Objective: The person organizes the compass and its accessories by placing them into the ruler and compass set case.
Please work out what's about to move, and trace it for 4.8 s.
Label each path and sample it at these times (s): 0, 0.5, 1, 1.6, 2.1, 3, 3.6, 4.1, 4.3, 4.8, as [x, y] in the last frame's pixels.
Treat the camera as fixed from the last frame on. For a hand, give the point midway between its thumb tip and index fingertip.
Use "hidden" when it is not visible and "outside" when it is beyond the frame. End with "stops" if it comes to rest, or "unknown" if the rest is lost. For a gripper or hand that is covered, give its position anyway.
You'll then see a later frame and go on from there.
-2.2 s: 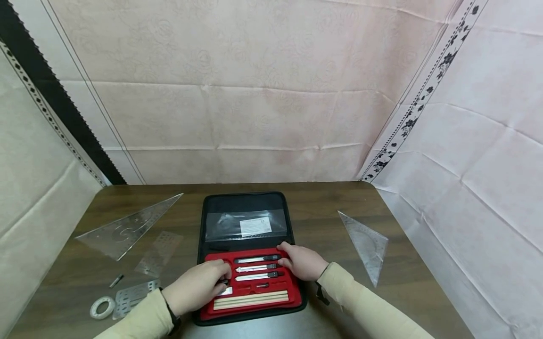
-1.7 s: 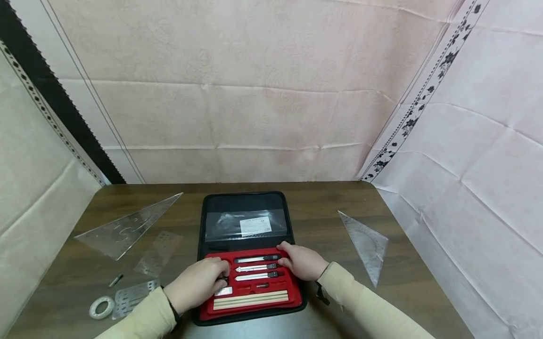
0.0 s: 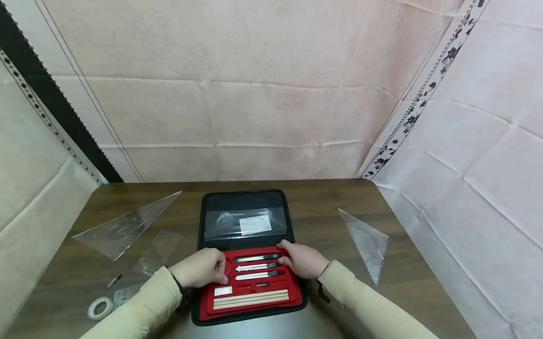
small pencil lead tube: [114, 281] [114, 281] hidden hidden hidden hidden hidden [248, 283] hidden hidden
left hand: [222, 279] [223, 278] [164, 266] [119, 273] [127, 270] [239, 280] [246, 287] [241, 285] stops
right hand: [275, 256] [275, 255] [275, 255] [276, 255] [276, 255] [276, 253] [276, 254] [276, 254] [276, 254] [312, 243]

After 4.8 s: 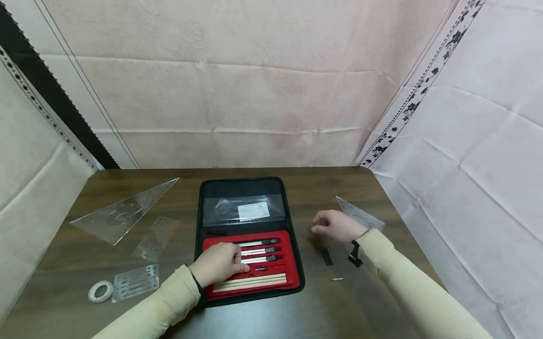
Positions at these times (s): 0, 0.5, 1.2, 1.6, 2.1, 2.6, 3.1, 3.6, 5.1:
small metal compass needle: [337, 279] [333, 278] [331, 277] [293, 257] [271, 261] [273, 265] hidden hidden hidden
left hand: [241, 268] [241, 268] [239, 270] [224, 259] [220, 258] [218, 258] [219, 258] [218, 259] [114, 281]
right hand: [310, 231] [333, 280] [331, 276] [295, 261] [273, 267] [273, 265] [274, 263] [276, 261] [277, 260]

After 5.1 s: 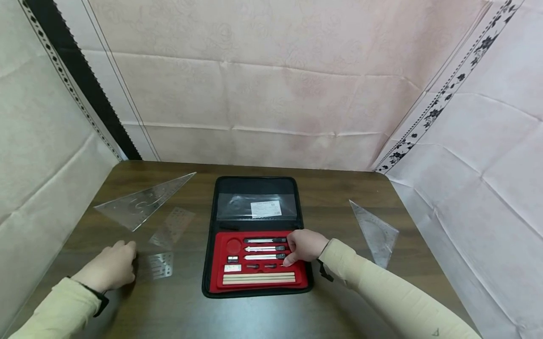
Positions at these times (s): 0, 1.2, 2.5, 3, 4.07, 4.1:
left hand: [132, 265] [239, 243] [241, 243] [244, 244] [241, 247] [241, 247]

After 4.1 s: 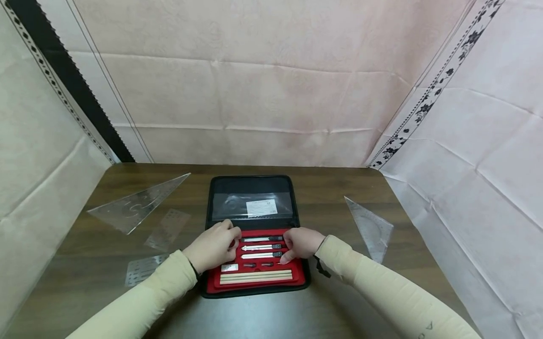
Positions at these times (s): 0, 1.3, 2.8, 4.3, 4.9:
left hand: [237, 247] [233, 244] [204, 231] [164, 239] [164, 240]
right hand: [282, 256] [283, 254] [283, 256] [283, 255] [290, 226]

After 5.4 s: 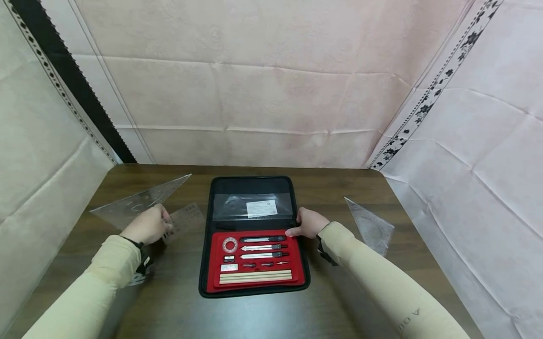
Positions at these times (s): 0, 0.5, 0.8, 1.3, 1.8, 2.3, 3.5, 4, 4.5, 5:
rectangular metal erasing shield: [182, 222] [228, 181] [236, 179] [241, 193] [245, 186] [247, 190] [239, 207] stops
slotted metal erasing shield: [138, 279] [138, 279] [138, 279] [138, 279] [138, 279] [138, 279] [138, 279] [138, 279] [152, 277] [147, 282]
left hand: [167, 224] [213, 176] [221, 173] [228, 179] [228, 175] [230, 180] [222, 196] [200, 205] [168, 265] [157, 266]

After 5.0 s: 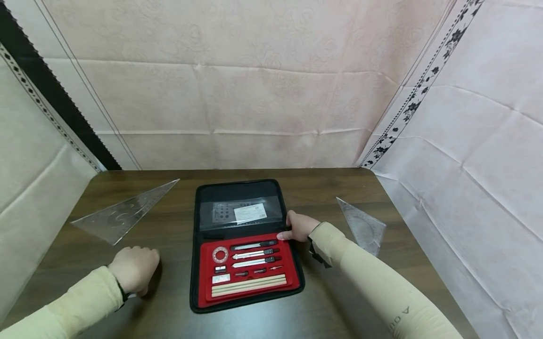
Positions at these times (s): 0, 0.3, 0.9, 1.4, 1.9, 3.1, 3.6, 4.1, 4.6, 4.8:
slotted metal erasing shield: [132, 295] [126, 295] [120, 300] [171, 241] [211, 195] [224, 192] [225, 195] [226, 204] [226, 210] [226, 212]
left hand: [143, 278] [142, 278] [137, 282] [156, 247] [206, 186] [218, 184] [220, 190] [220, 196] [219, 205] [218, 205]

